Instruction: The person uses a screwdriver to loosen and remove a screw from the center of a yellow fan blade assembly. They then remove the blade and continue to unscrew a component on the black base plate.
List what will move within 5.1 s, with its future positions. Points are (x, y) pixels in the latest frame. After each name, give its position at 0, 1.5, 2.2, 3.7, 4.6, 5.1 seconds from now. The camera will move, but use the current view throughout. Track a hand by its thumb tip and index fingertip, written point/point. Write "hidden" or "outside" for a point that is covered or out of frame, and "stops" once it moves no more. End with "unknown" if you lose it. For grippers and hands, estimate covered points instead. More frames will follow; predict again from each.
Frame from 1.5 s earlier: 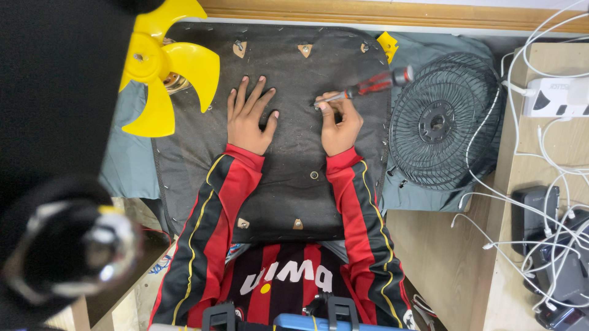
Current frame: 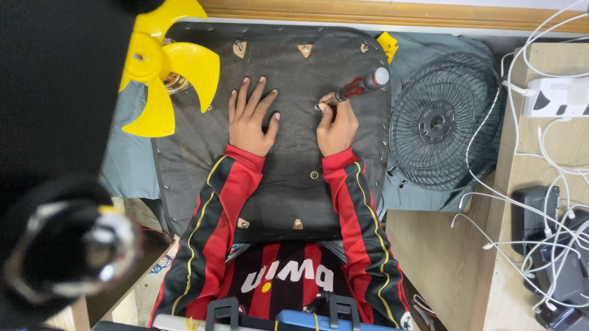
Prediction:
red and black screwdriver: (354, 88) (364, 97) (354, 87) (335, 92) (347, 84) (345, 85)
left hand: (277, 116)/(276, 93) (321, 107)/(316, 101) (308, 105)/(311, 96) (311, 110)/(314, 103) (315, 113)/(314, 106) (301, 124)/(295, 83)

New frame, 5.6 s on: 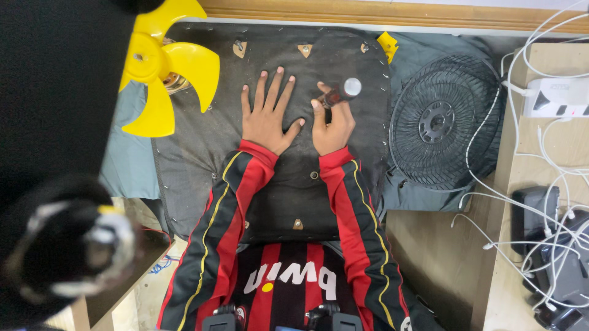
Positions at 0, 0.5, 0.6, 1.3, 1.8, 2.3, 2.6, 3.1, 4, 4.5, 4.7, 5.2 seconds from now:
red and black screwdriver: (338, 95) (340, 82) (340, 79) (326, 91) (335, 92) (338, 88) (340, 77) (320, 88) (338, 85) (342, 82) (351, 74) (340, 82)
right hand: (316, 102)/(324, 86) (319, 100)/(324, 99) (320, 100)/(324, 98) (316, 102)/(324, 98) (316, 102)/(323, 99) (317, 101)/(321, 99) (320, 102)/(322, 97) (310, 104)/(320, 103) (317, 101)/(320, 99) (319, 101)/(326, 96) (319, 101)/(328, 94) (318, 101)/(321, 97)

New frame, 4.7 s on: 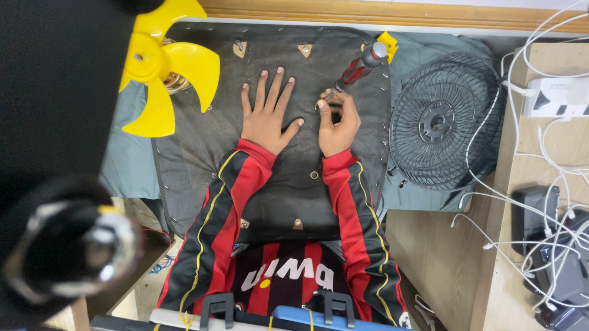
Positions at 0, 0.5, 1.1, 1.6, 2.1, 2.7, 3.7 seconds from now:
red and black screwdriver: (352, 74) (340, 83) (343, 78) (343, 85) (335, 78) (339, 88) (347, 84)

